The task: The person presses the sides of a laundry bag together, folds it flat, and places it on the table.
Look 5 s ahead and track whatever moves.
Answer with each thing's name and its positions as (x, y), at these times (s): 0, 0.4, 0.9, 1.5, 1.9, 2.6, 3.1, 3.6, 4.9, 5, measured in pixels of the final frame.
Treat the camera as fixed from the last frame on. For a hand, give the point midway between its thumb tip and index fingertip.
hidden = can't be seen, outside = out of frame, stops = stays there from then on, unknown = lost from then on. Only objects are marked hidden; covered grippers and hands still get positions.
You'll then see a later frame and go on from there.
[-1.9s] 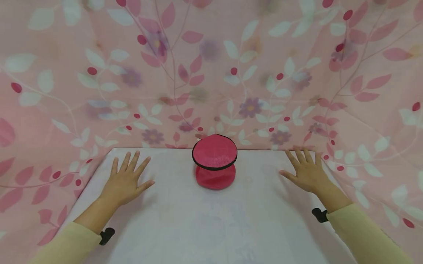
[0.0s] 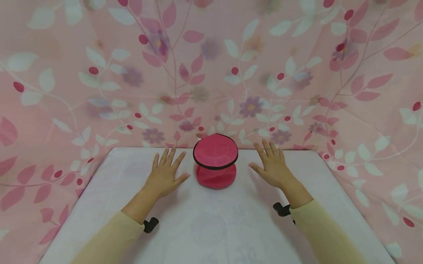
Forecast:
right hand: (252, 154) (244, 155) (238, 154) (233, 151) (230, 149) (229, 146) (227, 146) (228, 148) stops

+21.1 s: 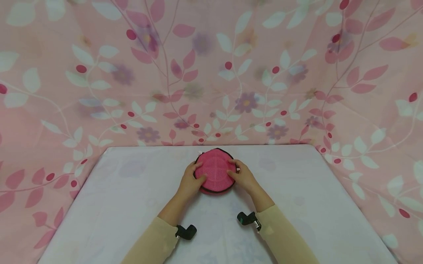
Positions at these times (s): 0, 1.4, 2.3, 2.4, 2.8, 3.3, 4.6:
left hand: (203, 169) (205, 168) (210, 171) (210, 172) stops
right hand: (226, 167) (221, 166) (216, 171) (216, 172) stops

